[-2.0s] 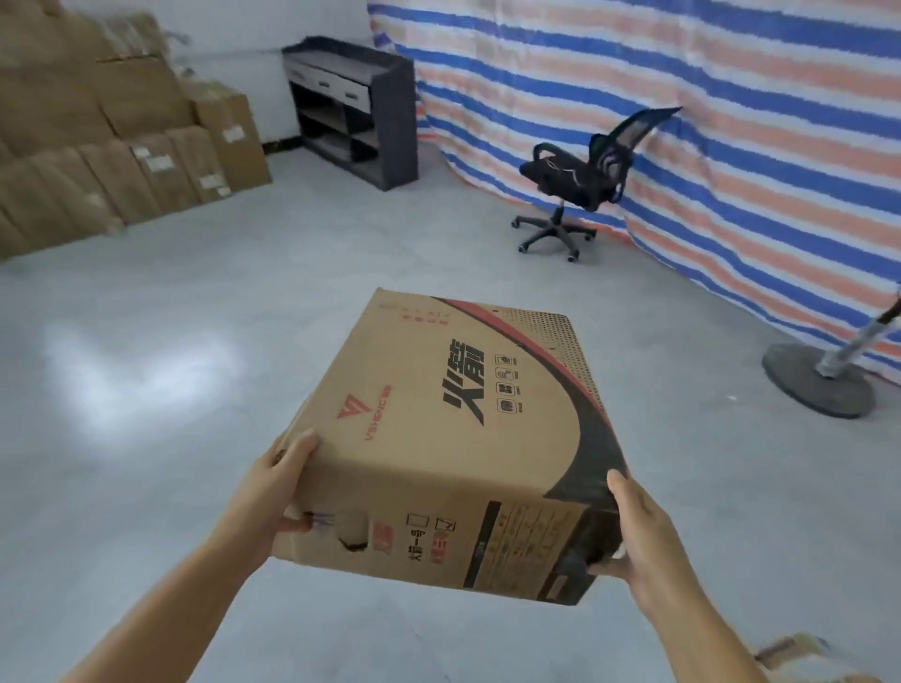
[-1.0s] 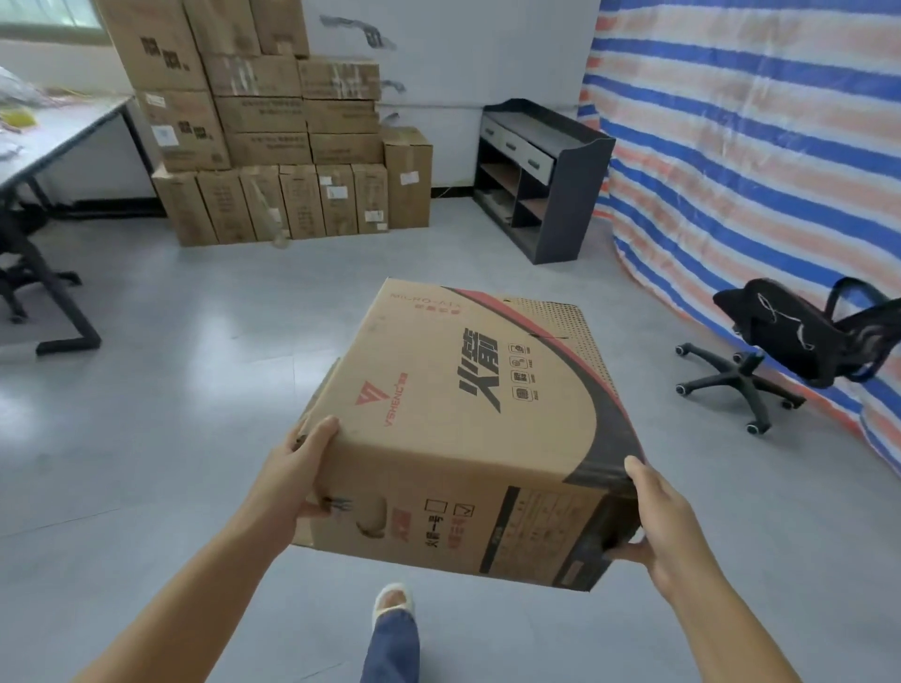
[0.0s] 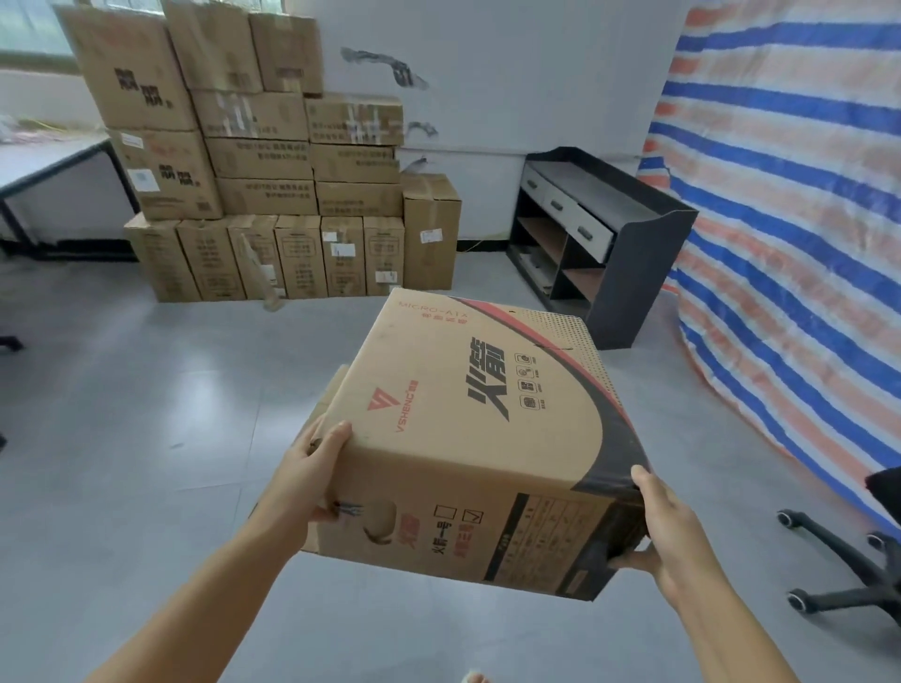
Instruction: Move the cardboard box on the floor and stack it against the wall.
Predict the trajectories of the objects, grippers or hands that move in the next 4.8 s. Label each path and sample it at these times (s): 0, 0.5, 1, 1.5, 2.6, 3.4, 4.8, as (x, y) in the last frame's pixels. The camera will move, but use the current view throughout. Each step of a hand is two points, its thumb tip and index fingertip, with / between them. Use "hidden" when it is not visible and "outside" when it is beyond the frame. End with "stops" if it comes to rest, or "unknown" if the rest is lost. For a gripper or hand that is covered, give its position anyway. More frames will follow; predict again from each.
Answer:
cardboard computer case box with red and black swoosh: (473, 439) (491, 283) (469, 199) (457, 164) (453, 103) (432, 129) (429, 143)
left hand: (340, 422)/(344, 408) (411, 281)/(411, 282) (412, 192)/(413, 189) (415, 158)/(416, 156) (425, 99)/(425, 93) (408, 137)/(403, 142) (405, 152)/(397, 164)
right hand: (632, 469)/(612, 479) (586, 294)/(576, 306) (535, 215)/(530, 225) (508, 171)/(508, 179) (491, 113)/(492, 119) (464, 145)/(462, 147) (460, 156)/(459, 160)

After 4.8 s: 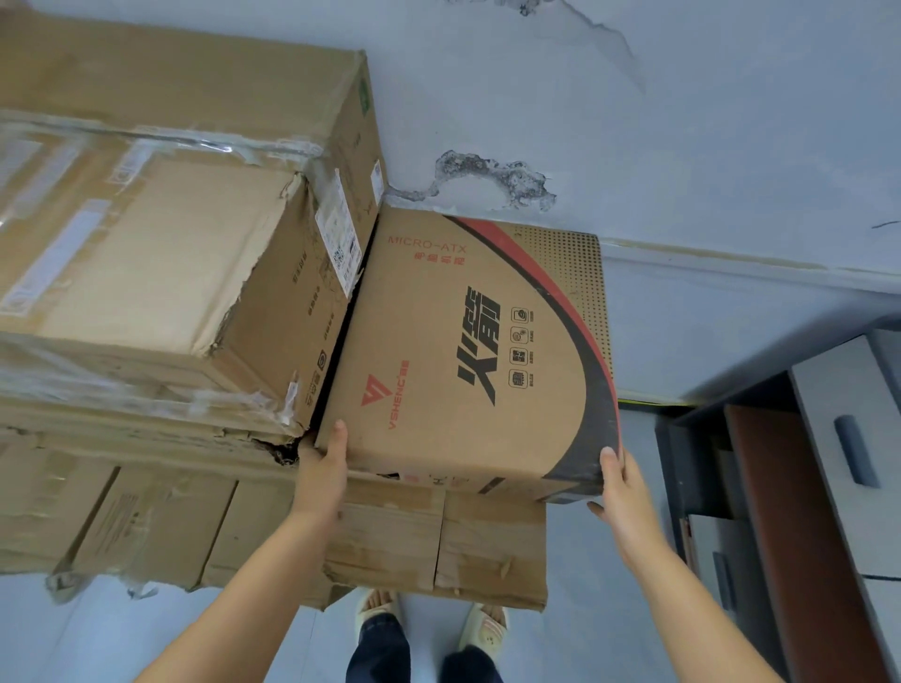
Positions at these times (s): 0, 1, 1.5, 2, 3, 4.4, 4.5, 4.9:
cardboard computer case box with red and black swoosh: (473, 355) (464, 372) (464, 372) hidden hidden hidden hidden hidden
left hand: (336, 415)/(312, 428) (350, 611)/(367, 535) outside unknown
right hand: (602, 446)/(593, 440) outside/(738, 680) outside unknown

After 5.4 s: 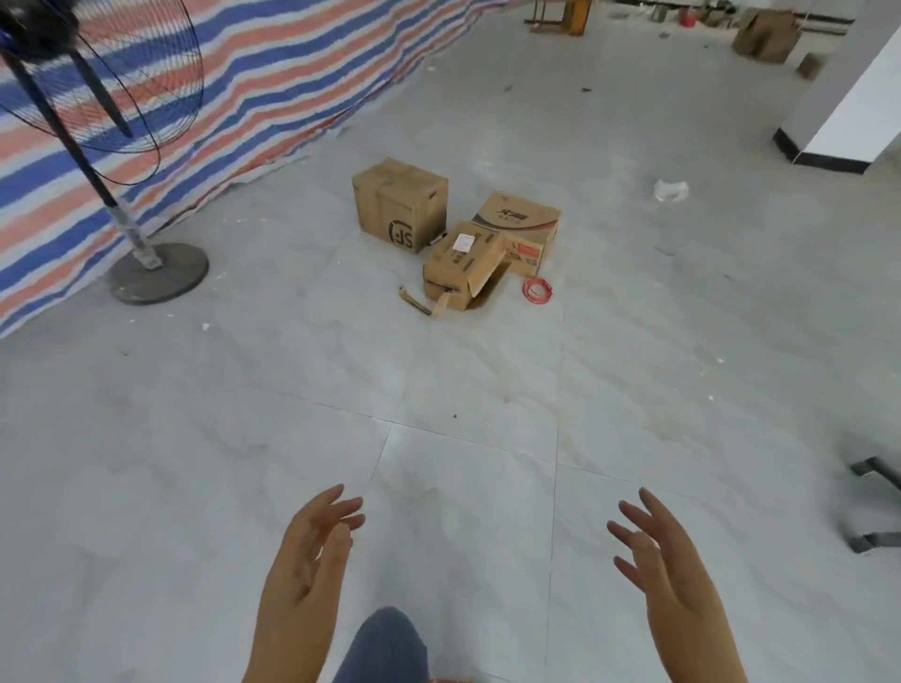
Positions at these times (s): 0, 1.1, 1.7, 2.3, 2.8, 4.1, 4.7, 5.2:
narrow cardboard box with white label and loose tape: (465, 265) (465, 265) (465, 265) (463, 255) (439, 198) (297, 221) (291, 536) outside
left hand: (343, 539)/(353, 494) (395, 134)/(399, 126) (426, 226)/(426, 223) (432, 252)/(435, 253) (412, 172)/(414, 171) (352, 223)/(339, 215) (448, 526)/(411, 540) outside
right hand: (640, 546)/(637, 497) (514, 145)/(518, 149) (478, 237)/(480, 240) (468, 262)/(471, 260) (467, 176)/(464, 170) (335, 161)/(310, 172) (240, 418)/(198, 455) outside

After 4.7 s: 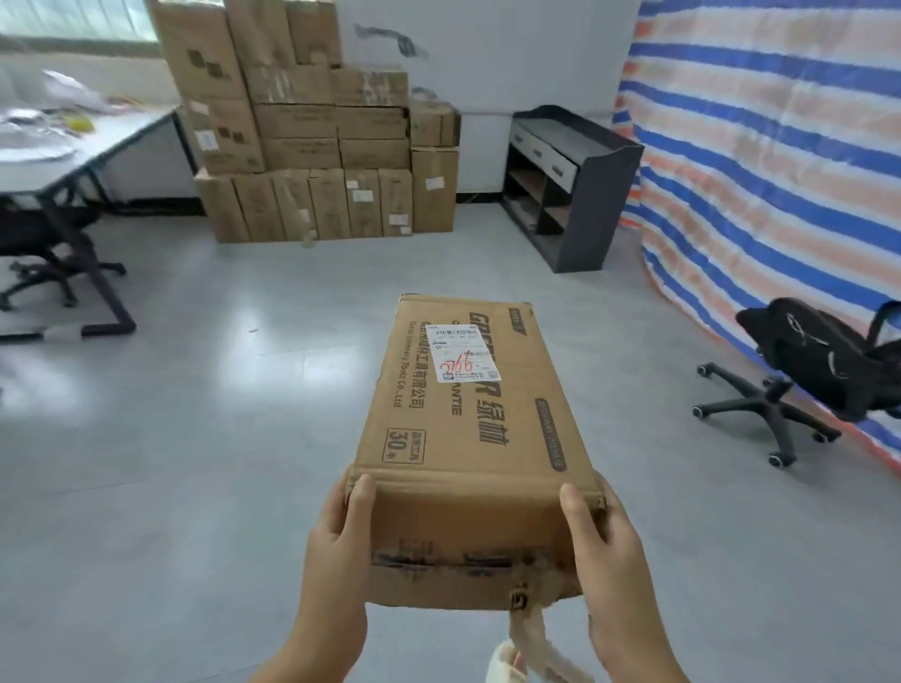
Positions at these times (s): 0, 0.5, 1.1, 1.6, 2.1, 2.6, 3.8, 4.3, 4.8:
narrow cardboard box with white label and loose tape: (472, 444) (464, 267) (386, 168) (395, 124) (393, 91) (379, 60) (364, 17) (359, 33) (359, 34)
left hand: (366, 467)/(389, 449) (397, 293)/(407, 284) (341, 188)/(351, 182) (362, 139)/(367, 133) (367, 108)/(370, 105) (357, 77)/(359, 76) (350, 21)/(350, 19) (351, 64)/(341, 41) (350, 65)/(342, 43)
right hand: (563, 473)/(567, 451) (524, 273)/(521, 277) (424, 176)/(430, 188) (423, 138)/(428, 145) (416, 101)/(421, 108) (399, 71)/(406, 78) (380, 24)/(383, 24) (375, 44)/(377, 40) (373, 42)/(376, 40)

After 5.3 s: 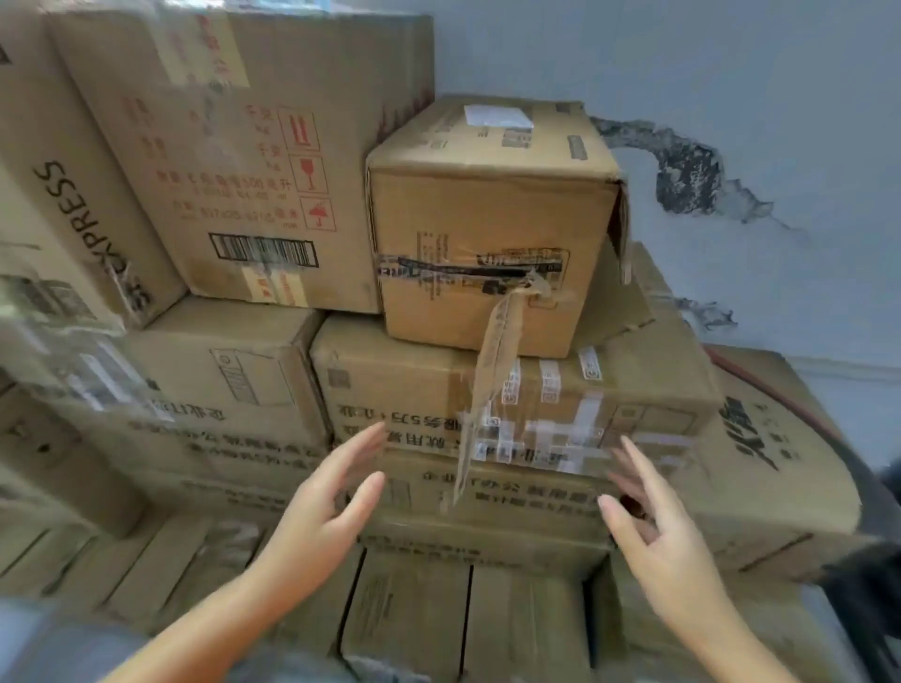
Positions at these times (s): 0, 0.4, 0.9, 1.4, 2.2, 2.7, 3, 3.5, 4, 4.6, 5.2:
left hand: (389, 461)/(389, 414) (370, 635)/(382, 582) (427, 651)/(447, 603) outside unknown
right hand: (597, 488)/(619, 422) outside outside unknown

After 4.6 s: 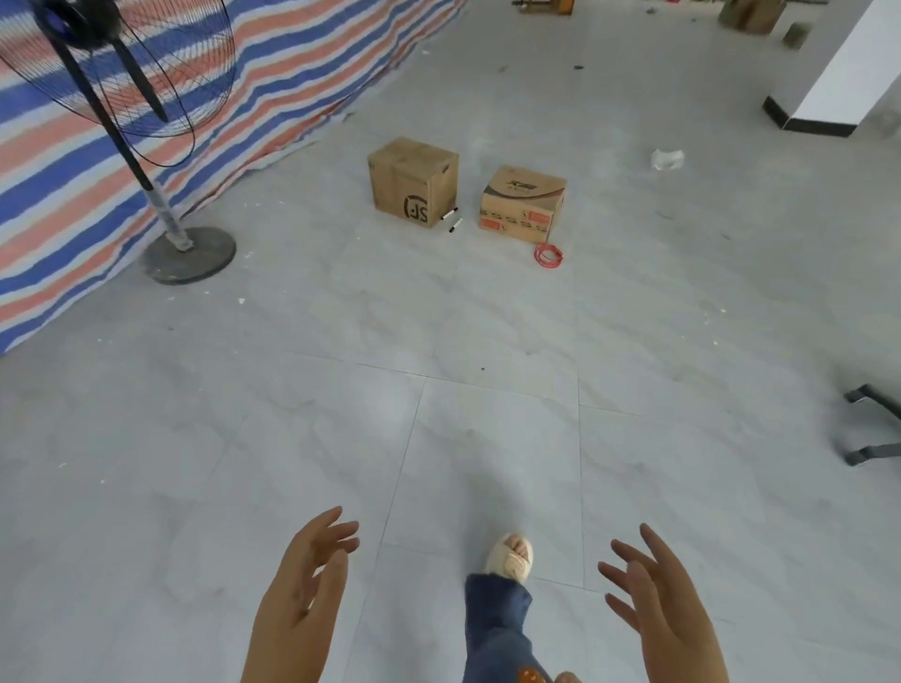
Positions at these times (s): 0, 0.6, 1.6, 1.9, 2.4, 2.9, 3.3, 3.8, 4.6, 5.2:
cardboard computer case box with red and black swoosh: (522, 204) (522, 204) (522, 204) (522, 204) (522, 204) (522, 204) (525, 201) (521, 172) (506, 51) (456, 66)
left hand: (342, 565)/(357, 517) (473, 226)/(471, 215) (462, 78)/(466, 68) (482, 57)/(484, 47) (484, 49)/(486, 45) (491, 138)/(492, 140) (490, 192)/(484, 199) (491, 148)/(487, 152) (470, 31)/(463, 33) (451, 51)/(441, 52)
right hand: (640, 598)/(627, 522) (603, 233)/(611, 239) (551, 95)/(554, 100) (564, 76)/(567, 82) (550, 51)/(561, 71) (549, 157)/(552, 162) (549, 205)/(549, 213) (554, 166)/(552, 169) (558, 39)/(553, 40) (502, 34)/(495, 41)

